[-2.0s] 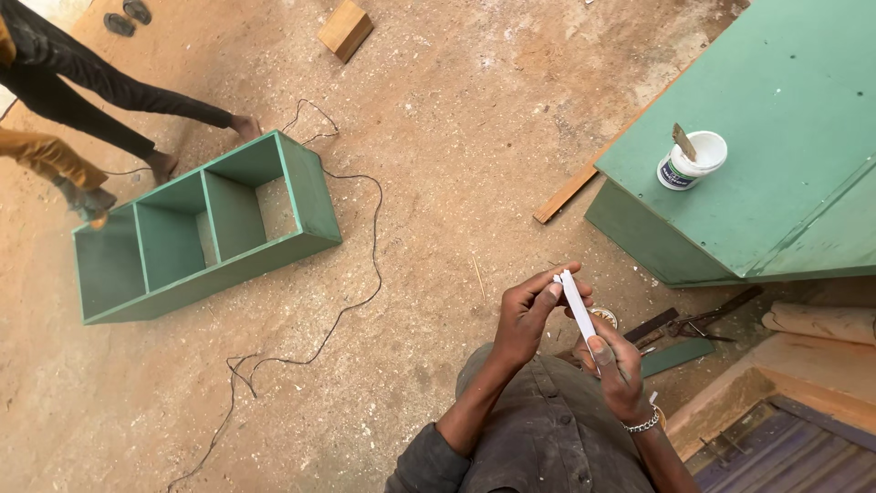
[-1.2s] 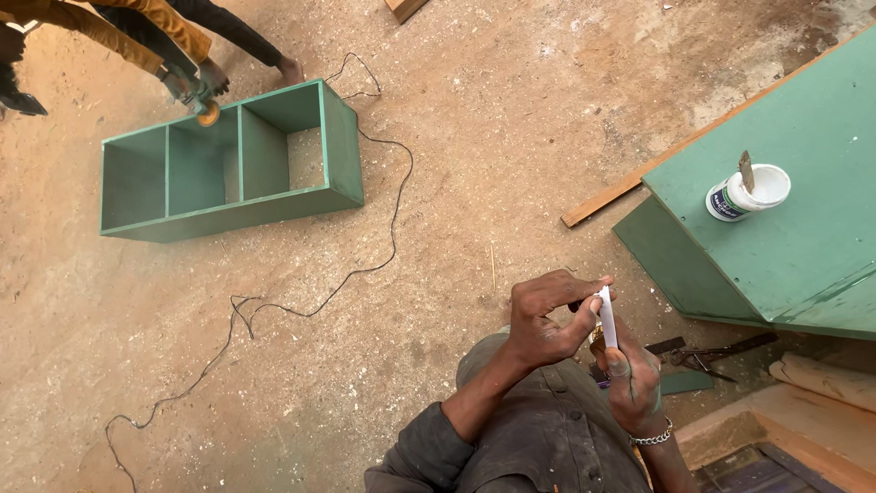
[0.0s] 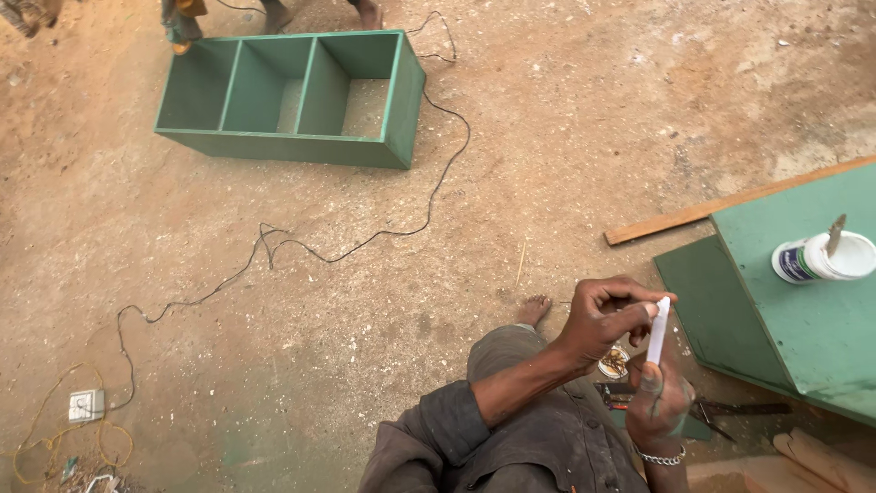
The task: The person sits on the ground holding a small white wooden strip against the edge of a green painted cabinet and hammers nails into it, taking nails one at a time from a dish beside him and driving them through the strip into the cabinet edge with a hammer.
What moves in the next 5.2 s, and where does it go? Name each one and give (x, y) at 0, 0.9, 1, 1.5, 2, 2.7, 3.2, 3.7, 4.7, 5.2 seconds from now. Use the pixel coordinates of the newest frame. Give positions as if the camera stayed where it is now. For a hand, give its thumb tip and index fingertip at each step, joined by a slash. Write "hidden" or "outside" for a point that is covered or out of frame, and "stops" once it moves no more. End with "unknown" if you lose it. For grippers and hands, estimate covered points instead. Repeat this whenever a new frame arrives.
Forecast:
small white strip: (658, 333) (629, 338) (617, 331) (572, 349) (550, 328) (561, 302) stops
hammer with wooden handle: hidden (636, 397) (636, 397) (636, 397) (636, 397) (633, 419) (581, 323) (584, 322) (583, 318) (577, 318)
left hand: (649, 307)/(661, 304) (620, 333)/(626, 312) (625, 360)/(632, 350) (571, 366)/(575, 355) (546, 332)/(555, 321) (551, 297)/(557, 293) (546, 307)/(552, 302) stops
right hand: (649, 359)/(635, 357) (635, 371)/(606, 346) (619, 373)/(595, 350) (575, 462)/(578, 456) (616, 415)/(617, 406) (632, 414)/(641, 413) (572, 332)/(585, 335) (572, 331)/(586, 331) stops

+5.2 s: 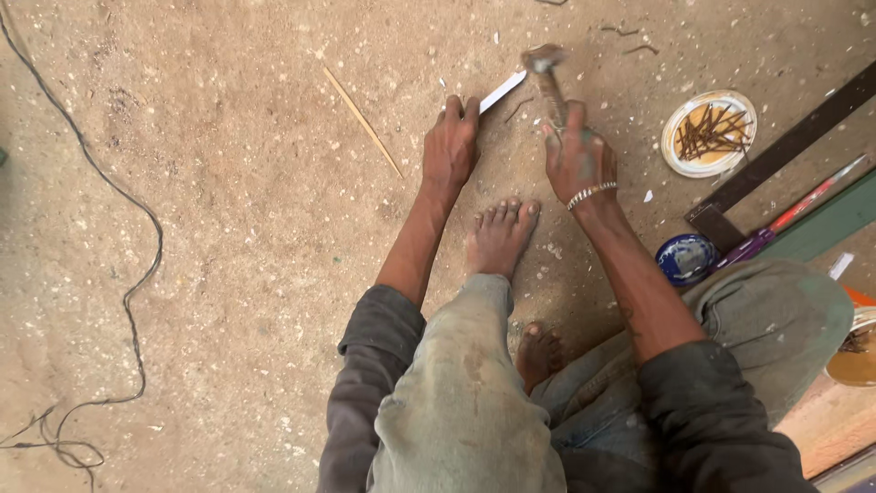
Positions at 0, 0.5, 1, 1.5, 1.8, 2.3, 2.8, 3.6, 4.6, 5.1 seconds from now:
small white strip: (500, 93) (495, 92) (490, 114) (489, 110) (490, 108) (493, 104) (494, 101) (501, 96) (496, 88) (488, 107)
hammer with wooden handle: (550, 92) (574, 89) (546, 102) (540, 113) (545, 118) (546, 107) (540, 119) (527, 126) (564, 125) (536, 116)
left hand: (466, 123)/(475, 93) (475, 108)/(477, 99) (484, 121)/(470, 121) (485, 113)/(468, 119) (487, 111)/(472, 122) (476, 110)/(461, 109) (480, 100)/(459, 95) (497, 92)/(474, 86) (475, 121)/(483, 80) (471, 137)/(480, 107)
right hand: (545, 121)/(571, 101) (555, 110)/(581, 95) (533, 134)/(556, 108) (532, 141)/(554, 109) (534, 139)/(559, 107) (533, 128)/(560, 93) (525, 140)/(553, 107) (520, 146)/(545, 118) (557, 144)/(585, 107) (534, 145)/(546, 87)

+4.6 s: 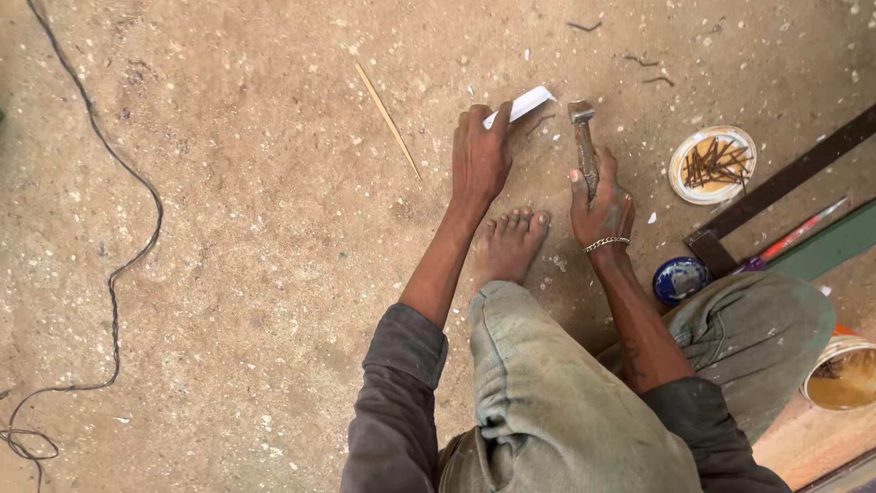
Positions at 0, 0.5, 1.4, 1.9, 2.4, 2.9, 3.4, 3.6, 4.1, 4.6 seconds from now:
small white strip: (519, 107) (507, 124) (509, 114) (539, 115) (536, 124) (555, 101) outside hidden hidden hidden
hammer with wooden handle: (586, 147) (557, 137) (557, 134) (602, 119) (584, 150) (597, 146) (595, 204) (704, 197) hidden hidden
left hand: (496, 136)/(508, 98) (488, 151)/(499, 123) (492, 121)/(516, 75) (521, 120)/(531, 91) (512, 133)/(519, 117) (533, 107)/(540, 79) outside unknown
right hand: (572, 164)/(601, 132) (549, 163)/(565, 111) (553, 143)/(576, 97) (579, 142)/(613, 109) (577, 176)/(599, 135) (581, 156)/(610, 128) (564, 222)/(563, 194) (663, 238)/(688, 184) unknown

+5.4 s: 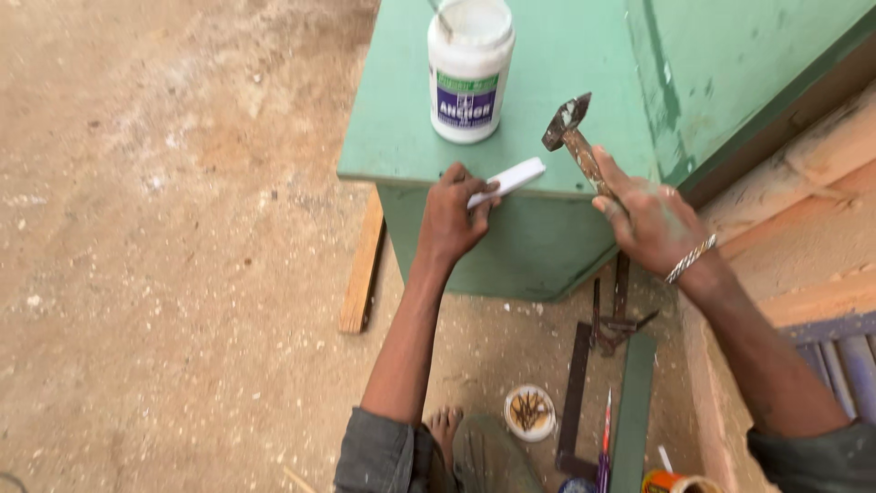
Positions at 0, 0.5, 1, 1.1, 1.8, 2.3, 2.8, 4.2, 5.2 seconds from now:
hammer with wooden handle: (586, 160) (570, 176) (574, 164) (565, 182) (575, 163) (567, 167) (575, 176) (579, 179) (604, 137)
right hand: (594, 205)/(595, 144) (586, 221)/(586, 161) (587, 213)/(596, 151) (581, 232)/(584, 171) (587, 214)/(586, 153) (581, 211)/(577, 153) (594, 226)/(592, 170) (591, 228)/(591, 167) (611, 187)/(621, 124)

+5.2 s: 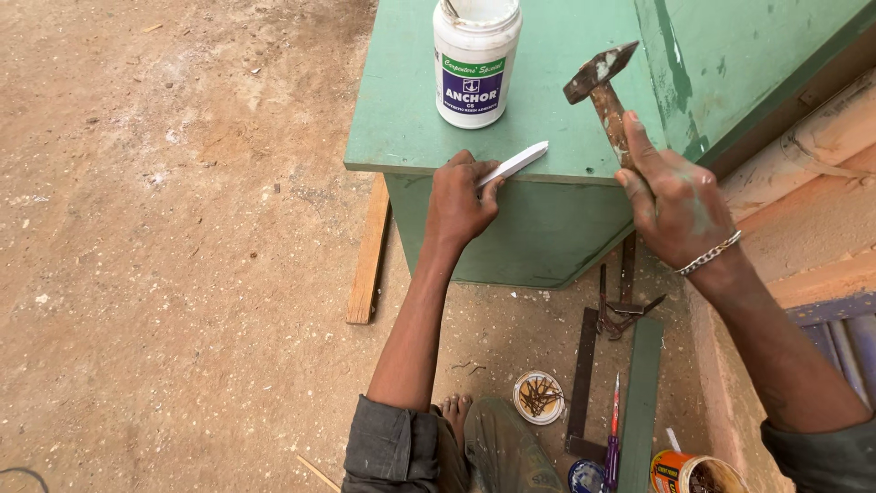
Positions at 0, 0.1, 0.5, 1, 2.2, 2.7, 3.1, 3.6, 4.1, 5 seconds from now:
hammer with wooden handle: (613, 119) (579, 150) (586, 141) (622, 132) (642, 148) (608, 141) (612, 131) (583, 166) (600, 146) (591, 161)
left hand: (496, 180)/(499, 161) (495, 180)/(498, 161) (494, 182)/(497, 163) (494, 189)/(489, 180) (493, 185)/(499, 164) (497, 190)/(504, 172) (497, 189)/(502, 172) (497, 189)/(503, 172) (498, 189)/(499, 170) (485, 202)/(500, 182)
right hand: (621, 170)/(631, 106) (608, 199)/(603, 138) (603, 189)/(593, 132) (626, 183)/(659, 114) (659, 194)/(665, 132) (626, 187)/(617, 126) (620, 176)/(629, 114) (602, 214)/(592, 156) (605, 194)/(615, 134) (606, 209)/(601, 147)

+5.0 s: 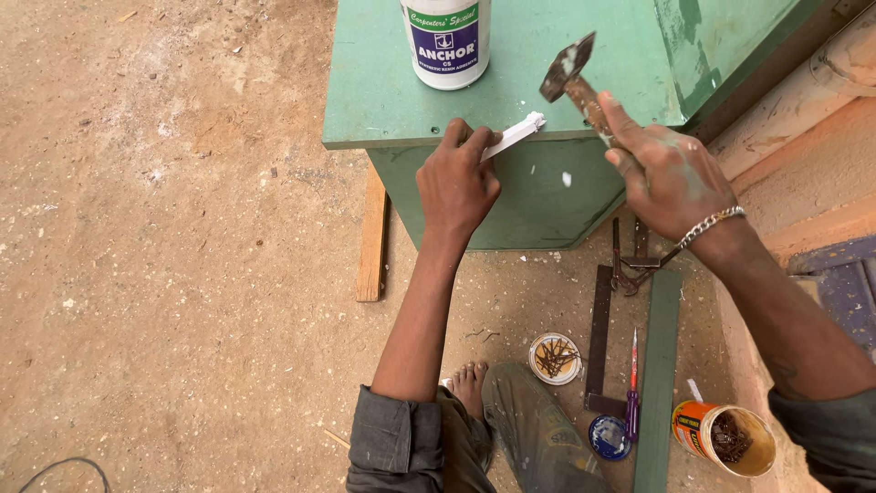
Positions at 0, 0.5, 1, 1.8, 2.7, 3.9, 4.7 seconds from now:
small white strip: (512, 136) (515, 126) (515, 127) (502, 129) (499, 133) (490, 129) (488, 136)
hammer with wooden handle: (589, 105) (574, 111) (566, 107) (576, 116) (566, 108) (622, 130) (553, 117)
left hand: (479, 164)/(492, 140) (498, 145)/(499, 131) (498, 148)/(499, 133) (488, 139)/(483, 134) (487, 144)/(481, 133) (487, 144)/(471, 114) (487, 153)/(476, 131)
right hand: (608, 158)/(597, 89) (605, 164)/(588, 100) (594, 159)/(572, 96) (608, 171)/(592, 107) (589, 163)/(585, 93) (642, 180)/(641, 119) (588, 167)/(568, 107)

